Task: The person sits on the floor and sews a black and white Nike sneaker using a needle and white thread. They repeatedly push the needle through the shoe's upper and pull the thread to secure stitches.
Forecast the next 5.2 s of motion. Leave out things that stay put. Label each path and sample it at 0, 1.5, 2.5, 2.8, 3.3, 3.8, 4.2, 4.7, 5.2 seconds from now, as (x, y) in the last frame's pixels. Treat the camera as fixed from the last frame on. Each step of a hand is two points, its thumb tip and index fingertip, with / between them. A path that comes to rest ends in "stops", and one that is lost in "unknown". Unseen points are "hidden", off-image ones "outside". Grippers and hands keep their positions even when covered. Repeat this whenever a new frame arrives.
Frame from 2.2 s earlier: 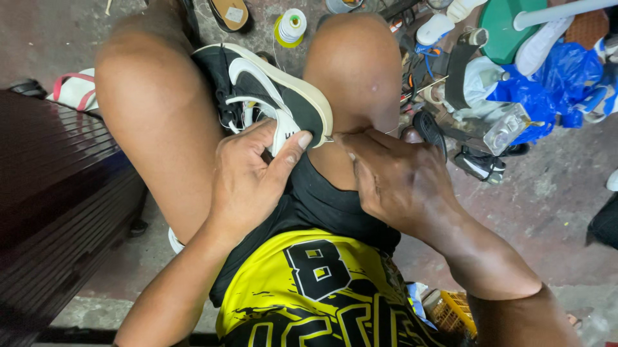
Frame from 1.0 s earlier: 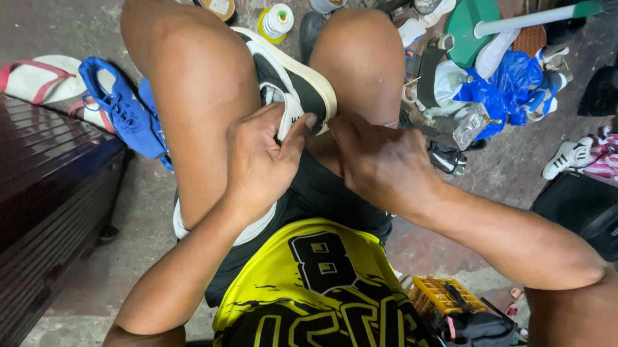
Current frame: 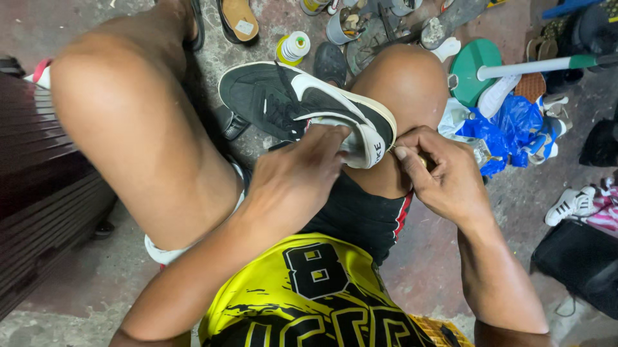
black and white Nike sneaker: (307, 108) (306, 122) (304, 126) (309, 117) stops
wooden-handled stitching awl: (417, 157) (357, 151) (394, 149) (396, 154) (398, 162) (401, 171) (391, 169) (378, 167) (365, 164)
white thread strand: hidden hidden (366, 151) (345, 153) (351, 148) (350, 169) (331, 159) (348, 134) (344, 157)
left hand: (331, 161)/(339, 139) (314, 158)/(320, 161) (301, 157)/(311, 151) (267, 167)/(263, 146) (339, 152)/(342, 146) (325, 166)/(342, 115) (345, 177)/(330, 101) (346, 177)/(315, 89) (278, 170)/(275, 143)
right hand: (401, 153)/(400, 151) (362, 156)/(363, 152) (392, 162)/(412, 152) (381, 158)/(395, 156) (357, 165)/(366, 158) (372, 178)/(375, 177) (353, 143)/(356, 134) (481, 112)/(478, 89) (365, 165)/(346, 134)

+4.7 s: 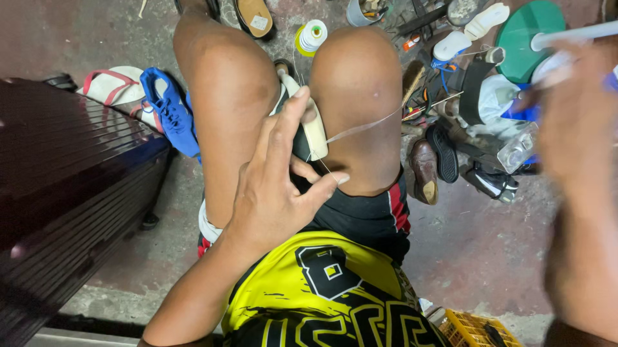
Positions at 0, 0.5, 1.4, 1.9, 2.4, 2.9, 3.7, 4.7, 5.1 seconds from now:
black and white Nike sneaker: (301, 120) (301, 120) (330, 135) (322, 129) (307, 135) (315, 133) (314, 131) (297, 131) (299, 133)
wooden-handled stitching awl: (379, 168) (363, 166) (402, 170) (406, 159) (387, 160) (379, 162) (399, 170) (328, 85) (352, 88)
white thread strand: (357, 128) (348, 156) (402, 166) (226, 137) (380, 152) (369, 151) (364, 157) hidden hidden
left hand: (343, 179)/(300, 91) (272, 174)/(265, 148) (340, 165)/(324, 169) (153, 127)/(142, 169) (317, 163)/(312, 157) (320, 158)/(293, 160) (308, 156)/(306, 150) (306, 151)/(312, 152) (304, 153)/(311, 150)
right hand: (514, 98)/(509, 71) (362, 167)/(343, 134) (365, 181)/(386, 135) (368, 173)/(384, 126) (348, 174)/(362, 127) (342, 179)/(360, 118) (376, 173)/(385, 174) (297, 83)/(322, 102) (314, 79)/(335, 110)

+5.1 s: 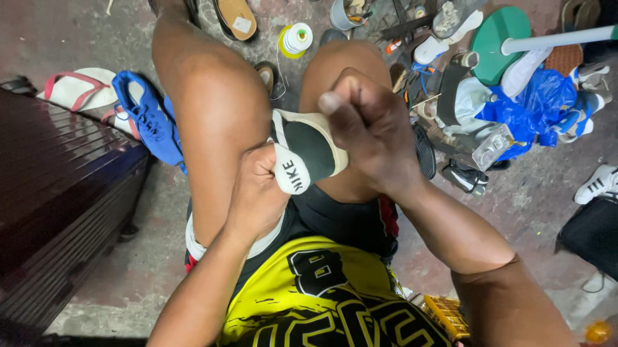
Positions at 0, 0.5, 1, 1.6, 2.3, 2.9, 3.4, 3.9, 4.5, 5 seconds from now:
black and white Nike sneaker: (305, 147) (307, 151) (311, 123) (322, 115) (320, 107) (310, 103) (311, 109) (312, 126) (305, 125) (302, 124)
wooden-handled stitching awl: (364, 108) (394, 112) (451, 166) (397, 179) (382, 155) (365, 150) (359, 156) (396, 167) (422, 168) (383, 173)
white thread strand: hidden hidden (382, 144) (383, 138) (383, 138) (383, 138) (321, 155) (249, 175) hidden hidden
left hand: (309, 165)/(316, 163) (288, 178)/(304, 162) (330, 164)/(315, 161) (336, 164)/(328, 154) (343, 163)/(338, 156) (338, 155)/(332, 157) (338, 153)/(323, 159) (210, 187)/(216, 198) (342, 178)/(344, 171) (310, 163)/(316, 161)
right hand: (328, 100)/(345, 128) (377, 113)/(376, 138) (457, 147)/(434, 139) (384, 173)/(376, 154) (398, 179)/(385, 157) (379, 166)/(376, 156) (362, 159)/(368, 153) (389, 167)/(391, 168) (403, 166)/(402, 173) (387, 172)/(385, 169)

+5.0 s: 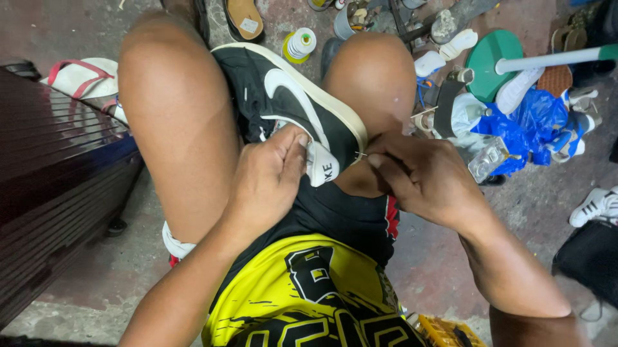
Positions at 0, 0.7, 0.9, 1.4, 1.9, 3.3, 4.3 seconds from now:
black and white Nike sneaker: (292, 106) (296, 121) (294, 122) (298, 126) (298, 132) (305, 115) (305, 115)
wooden-handled stitching awl: (373, 157) (351, 152) (348, 151) (370, 142) (390, 133) (363, 152) (348, 155)
white thread strand: hidden hidden hidden hidden (371, 141) (299, 158) (336, 136)
left hand: (299, 145)/(305, 144) (308, 160)/(313, 168) (316, 162)/(311, 176) (299, 160)/(296, 164) (292, 165)/(303, 153) (329, 168)/(333, 91) (332, 165)/(297, 65)
right hand: (376, 155)/(375, 153) (362, 158)/(359, 150) (357, 155)/(357, 153) (352, 161)/(359, 152) (391, 143)/(430, 140) (334, 160)/(343, 153) (365, 153)/(355, 127)

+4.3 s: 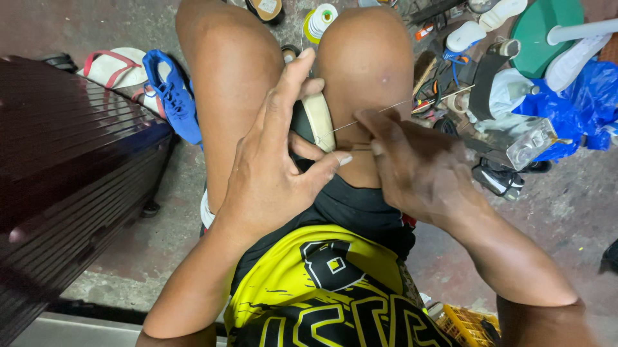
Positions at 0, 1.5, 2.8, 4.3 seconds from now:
black and white Nike sneaker: (309, 111) (326, 85) (313, 106) (311, 108)
wooden-handled stitching awl: (361, 147) (410, 146) (402, 160) (456, 139)
white thread strand: (352, 125) (251, 115) (374, 132) (392, 144)
left hand: (342, 159)/(301, 50) (210, 98)/(175, 152) (317, 132)/(313, 144) (313, 151)/(321, 136)
right hand: (381, 145)/(369, 117) (365, 155)/(388, 111) (368, 192)/(396, 98) (423, 145)/(419, 155)

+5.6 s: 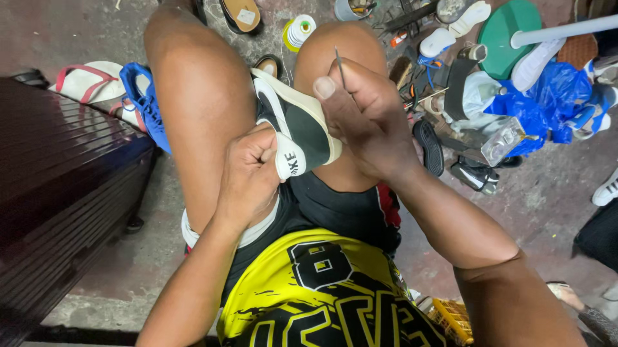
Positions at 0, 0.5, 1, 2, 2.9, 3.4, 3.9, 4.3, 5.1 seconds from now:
black and white Nike sneaker: (295, 123) (292, 125) (300, 131) (356, 182) (302, 98) (297, 99) (286, 90) (265, 92) (262, 89)
wooden-handled stitching awl: (344, 82) (361, 60) (395, 136) hidden (482, 160) (393, 185) (389, 179) (358, 152) (350, 144)
white thread strand: hidden hidden (357, 91) (381, 123) stops
left hand: (297, 150)/(288, 165) (291, 149)/(292, 156) (260, 148)/(294, 126) (319, 210)/(368, 148) (316, 162)/(323, 144) (317, 162)/(314, 147) (318, 162)/(312, 145) (318, 160)/(306, 152) (324, 154)/(315, 149)
right hand: (324, 87)/(336, 116) (344, 58)/(352, 93) (354, 151)/(363, 102) (433, 139)/(345, 87) (500, 140)/(460, 144) (378, 173)/(369, 153) (378, 173)/(365, 147) (378, 168)/(360, 140) (374, 160)/(360, 145)

